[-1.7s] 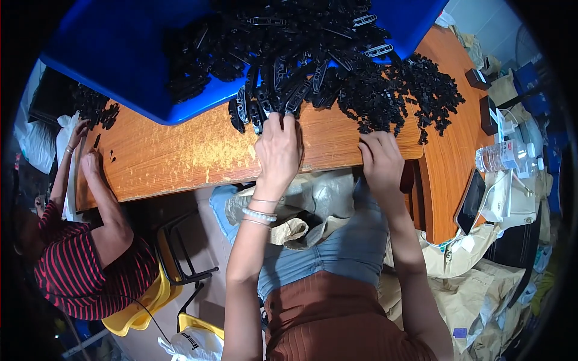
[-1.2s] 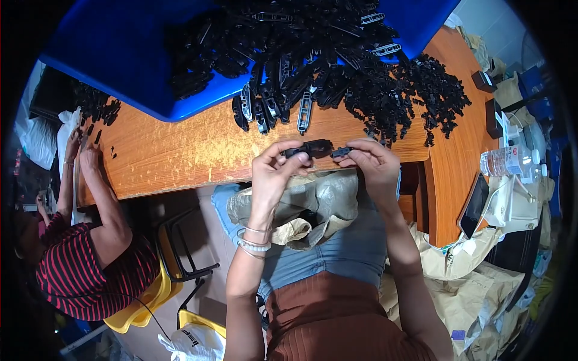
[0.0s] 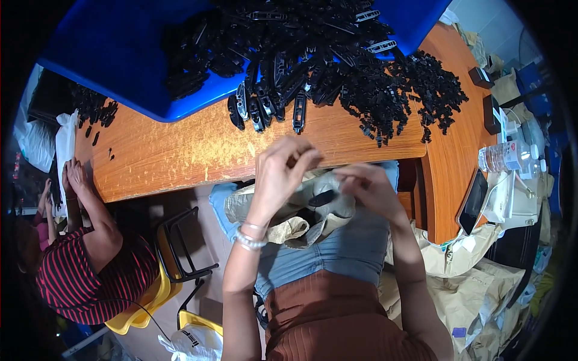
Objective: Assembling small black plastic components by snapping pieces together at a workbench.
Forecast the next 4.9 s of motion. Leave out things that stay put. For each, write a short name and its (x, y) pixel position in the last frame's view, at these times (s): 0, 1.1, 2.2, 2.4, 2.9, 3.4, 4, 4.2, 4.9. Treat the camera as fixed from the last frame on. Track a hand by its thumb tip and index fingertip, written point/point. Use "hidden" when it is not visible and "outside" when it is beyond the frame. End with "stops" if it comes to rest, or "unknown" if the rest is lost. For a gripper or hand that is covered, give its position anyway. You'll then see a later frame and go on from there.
long black plastic housing: (299, 111) (318, 165) hidden hidden hidden hidden hidden hidden hidden
long black plastic housing: (256, 114) (256, 114) (256, 112) (308, 141) (332, 161) (322, 168) hidden hidden hidden
small black plastic clip: hidden hidden hidden (348, 139) (333, 153) hidden hidden hidden hidden
left hand: (313, 154)/(311, 146) (324, 172)/(321, 161) (269, 116)/(255, 116) (306, 150)/(300, 139) (331, 168)/(324, 141) (328, 174)/(327, 162) (298, 97)/(288, 80) (295, 86)/(288, 71) (298, 131)/(304, 123)
right hand: (346, 179)/(343, 169) (342, 162)/(338, 153) (361, 124)/(361, 118) (354, 134)/(347, 124) (345, 154)/(340, 145) (341, 168)/(340, 158) (349, 148)/(344, 142) (346, 108)/(346, 101) (346, 126)/(347, 103)

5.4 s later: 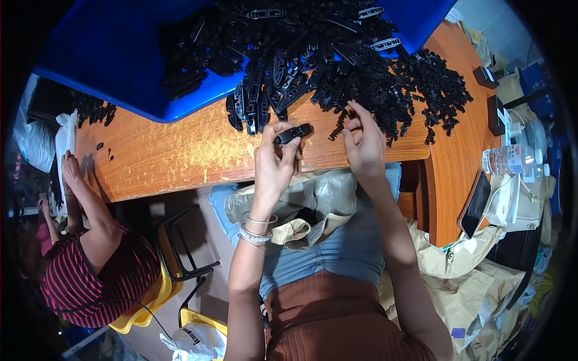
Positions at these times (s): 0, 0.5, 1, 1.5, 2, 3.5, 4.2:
long black plastic housing: (293, 134) (297, 142) (301, 147) (308, 153) (315, 162) hidden hidden
small black plastic clip: hidden (333, 140) (327, 129) (323, 141) (323, 160) hidden hidden
long black plastic housing: hidden hidden hidden hidden hidden (297, 143) (317, 151)
small black plastic clip: hidden (326, 119) (326, 119) (326, 119) (326, 119) (343, 132) (327, 149)
left hand: (299, 142)/(292, 130) (296, 149)/(293, 139) (301, 153)/(296, 142) (309, 162)/(302, 153) (317, 168)/(312, 154) (296, 141)/(294, 127) (322, 155)/(318, 143)
right hand: (347, 130)/(348, 105) (344, 142)/(342, 137) (342, 136)/(342, 130) (333, 148)/(327, 139) (338, 157)/(337, 150) (348, 140)/(347, 132) (340, 152)/(340, 146)

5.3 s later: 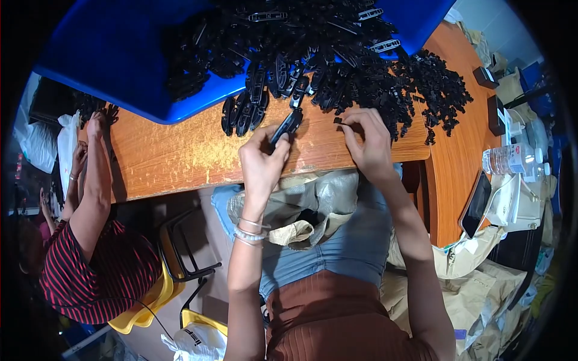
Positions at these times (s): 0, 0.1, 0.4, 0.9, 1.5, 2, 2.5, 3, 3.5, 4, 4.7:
long black plastic housing: (285, 129) (295, 135) (331, 150) (323, 162) (331, 165) hidden hidden hidden hidden hidden hidden
small black plastic clip: (340, 121) (340, 124) (328, 144) (333, 158) hidden hidden hidden hidden hidden hidden hidden
long black plastic housing: hidden hidden hidden hidden hidden hidden (301, 119) (295, 123) (296, 129) (325, 150) (314, 162)
left hand: (284, 133)/(281, 128) (287, 139)/(290, 131) (317, 154)/(316, 146) (330, 167)/(323, 152) (333, 167)/(335, 157) (331, 99)/(318, 94) (300, 133)/(288, 128) (290, 138)/(281, 135) (297, 140)/(287, 134) (317, 155)/(311, 142) (325, 168)/(324, 152)
right hand: (350, 126)/(349, 122) (346, 132)/(345, 128) (340, 149)/(338, 141) (347, 158)/(345, 154) (346, 172)/(341, 160) (352, 112)/(346, 94) (357, 131)/(352, 121) (352, 114)/(345, 109) (355, 112)/(352, 103) (338, 143)/(332, 130) (342, 168)/(331, 155)

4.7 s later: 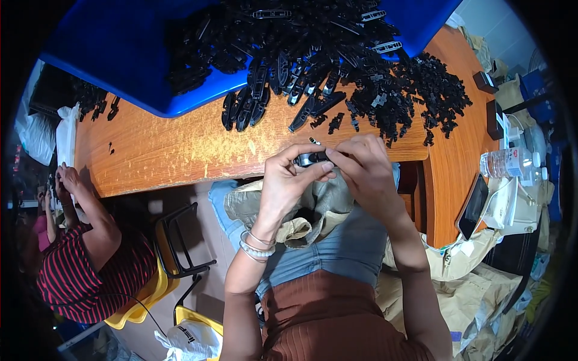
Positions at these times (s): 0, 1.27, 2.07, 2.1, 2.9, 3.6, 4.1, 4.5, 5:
long black plastic housing: (302, 116) (299, 116) (324, 163) (324, 163) (330, 197) hidden hidden hidden hidden
small black plastic clip: (336, 122) (346, 117) (332, 160) (332, 160) hidden hidden hidden hidden hidden
long black plastic housing: (328, 104) (328, 104) (328, 104) (328, 104) (328, 104) (309, 106) (323, 160) (322, 166) hidden
small black plastic clip: (315, 142) (315, 142) (315, 142) (315, 142) (315, 142) (336, 142) (332, 158) hidden hidden
left hand: (325, 165)/(324, 149) (294, 123)/(295, 119) (333, 173)/(330, 153) (333, 173)/(330, 154) (321, 181)/(322, 175) (308, 113)/(298, 100) (323, 167)/(321, 151) (323, 172)/(323, 162) (267, 121)/(258, 115)
right hand: (342, 165)/(331, 152) (349, 124)/(350, 122) (344, 159)/(342, 156) (345, 159)/(344, 156) (345, 200)/(339, 187) (344, 143)/(338, 132) (347, 157)/(345, 147) (338, 171)/(335, 157) (331, 130)/(331, 123)

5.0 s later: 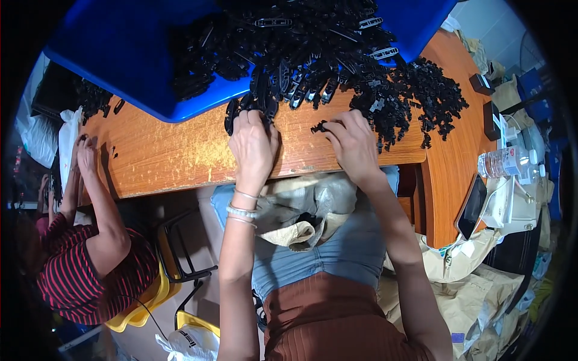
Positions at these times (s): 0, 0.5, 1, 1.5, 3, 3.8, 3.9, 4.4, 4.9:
long black plastic housing: (264, 122) (302, 149) (325, 171) (327, 174) hidden hidden hidden hidden hidden
small black plastic clip: (326, 126) (331, 139) (327, 154) (336, 171) hidden hidden hidden hidden hidden
long black plastic housing: hidden (264, 108) (264, 108) (264, 108) (311, 148) (309, 161) (316, 163) (310, 198) hidden
small black plastic clip: (317, 127) (317, 127) (317, 127) (317, 127) (312, 142) hidden hidden hidden hidden
long black plastic housing: hidden hidden hidden hidden (276, 102) (276, 102) (276, 102) (280, 95) (286, 131)
left hand: (268, 127)/(259, 121) (292, 158)/(291, 144) (321, 175)/(314, 153) (327, 182)/(319, 166) (301, 154)/(296, 144) (310, 165)/(306, 153) (317, 167)/(316, 156) (282, 108)/(271, 99) (290, 134)/(274, 116)
right hand: (331, 135)/(330, 128) (340, 138)/(332, 128) (342, 156)/(337, 147) (350, 170)/(347, 164) (324, 143)/(319, 138) (327, 165)/(323, 154) (329, 171)/(323, 153) (346, 152)/(345, 145) (344, 119)/(347, 118)

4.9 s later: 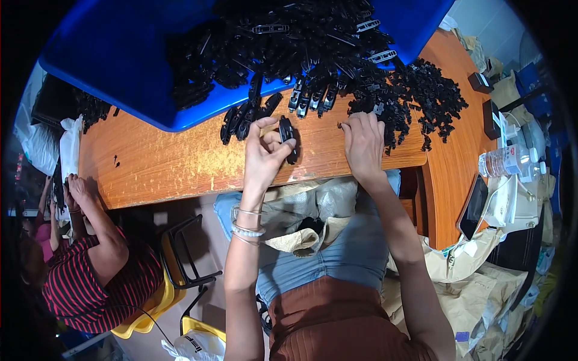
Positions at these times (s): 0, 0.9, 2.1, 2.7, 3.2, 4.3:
long black plastic housing: (288, 139) (309, 166) hidden hidden hidden hidden
long black plastic housing: (269, 106) (269, 106) (282, 121) (315, 152) (310, 178) hidden
small black plastic clip: hidden (339, 131) (337, 136) (322, 147) (316, 173) hidden
left hand: (292, 141)/(276, 123) (320, 171)/(317, 156) (285, 139)/(282, 139) (313, 164)/(303, 158) (322, 181)/(317, 171) (287, 145)/(285, 123)
right hand: (346, 125)/(348, 124) (330, 163)/(327, 157) (345, 138)/(345, 131) (333, 153)/(328, 143) (331, 174)/(326, 170) (378, 144)/(379, 140)

